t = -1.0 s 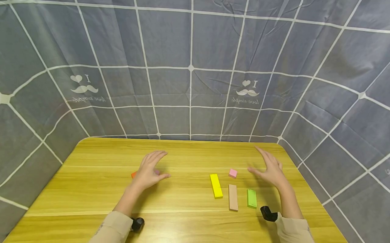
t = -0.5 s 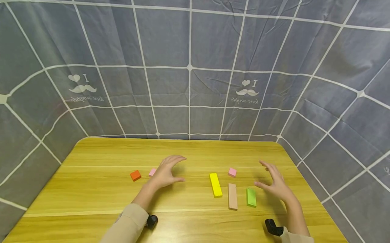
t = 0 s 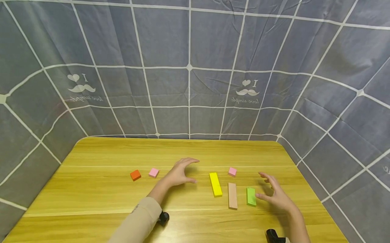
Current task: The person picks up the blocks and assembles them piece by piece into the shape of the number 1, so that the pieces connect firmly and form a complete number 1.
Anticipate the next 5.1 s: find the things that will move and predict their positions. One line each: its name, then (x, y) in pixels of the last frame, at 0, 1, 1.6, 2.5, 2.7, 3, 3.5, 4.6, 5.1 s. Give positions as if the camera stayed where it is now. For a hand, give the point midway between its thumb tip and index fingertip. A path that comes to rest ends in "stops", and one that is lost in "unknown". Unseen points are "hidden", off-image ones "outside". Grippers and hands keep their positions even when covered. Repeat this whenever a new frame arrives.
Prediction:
long yellow block: (216, 184) (216, 184) (215, 186) (213, 187) (212, 188) (212, 187) (212, 187) (201, 182) (195, 188)
left hand: (196, 172) (210, 180) (212, 183) (209, 183) (207, 183) (206, 183) (205, 183) (192, 182) (187, 188)
right hand: (256, 185) (251, 196) (249, 199) stops

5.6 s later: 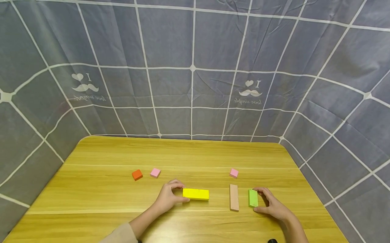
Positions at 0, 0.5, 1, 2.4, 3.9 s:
long yellow block: (196, 194) (194, 201) (194, 204) (193, 206) (195, 209)
green block: (254, 198) (253, 198) (253, 198) (253, 198) (243, 186)
left hand: (187, 195) (185, 203) (185, 206) (183, 209) (185, 213)
right hand: (252, 200) (251, 200) (252, 199) (253, 200) (243, 188)

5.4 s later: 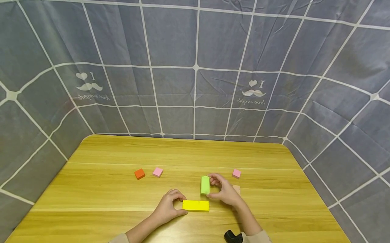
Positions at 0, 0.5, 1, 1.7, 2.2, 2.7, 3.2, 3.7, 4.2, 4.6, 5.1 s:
green block: (205, 185) (199, 187) (198, 188) (198, 190) stops
right hand: (205, 186) (199, 188) (198, 189) (197, 190) (197, 188) (197, 190) (198, 191) (198, 191) (203, 186) (215, 183) (226, 188)

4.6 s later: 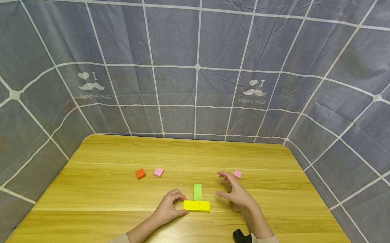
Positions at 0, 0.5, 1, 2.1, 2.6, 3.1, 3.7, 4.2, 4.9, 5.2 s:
long natural wood block: (237, 208) (237, 208) (237, 208) (237, 198) (237, 199) (237, 200) (237, 198) (229, 189) (216, 177) (211, 173)
right hand: (215, 183) (226, 188) (234, 191) (237, 199) (238, 200) (238, 200) (237, 197) (229, 189) (217, 178) (212, 174)

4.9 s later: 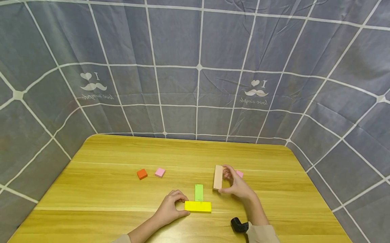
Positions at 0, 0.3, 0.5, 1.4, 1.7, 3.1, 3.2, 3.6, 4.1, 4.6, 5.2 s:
long natural wood block: (218, 178) (213, 174) (210, 173) (200, 171) (200, 171) stops
right hand: (218, 178) (214, 174) (210, 173) (201, 171) (200, 171) (199, 172) (199, 172) (199, 172) (199, 171) (206, 167) (223, 166)

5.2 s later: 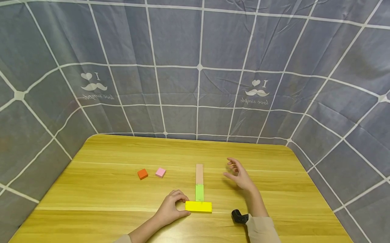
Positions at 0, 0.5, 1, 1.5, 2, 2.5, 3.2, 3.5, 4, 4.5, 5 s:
small pink square block: (239, 175) (239, 175) (239, 175) (239, 175) (239, 175) (239, 174) (230, 165) (224, 161) (212, 157) (204, 157) (201, 158)
right hand: (224, 166) (238, 170) (240, 174) (240, 176) (240, 177) (240, 176) (231, 166) (225, 162) (213, 158) (203, 158) (200, 158)

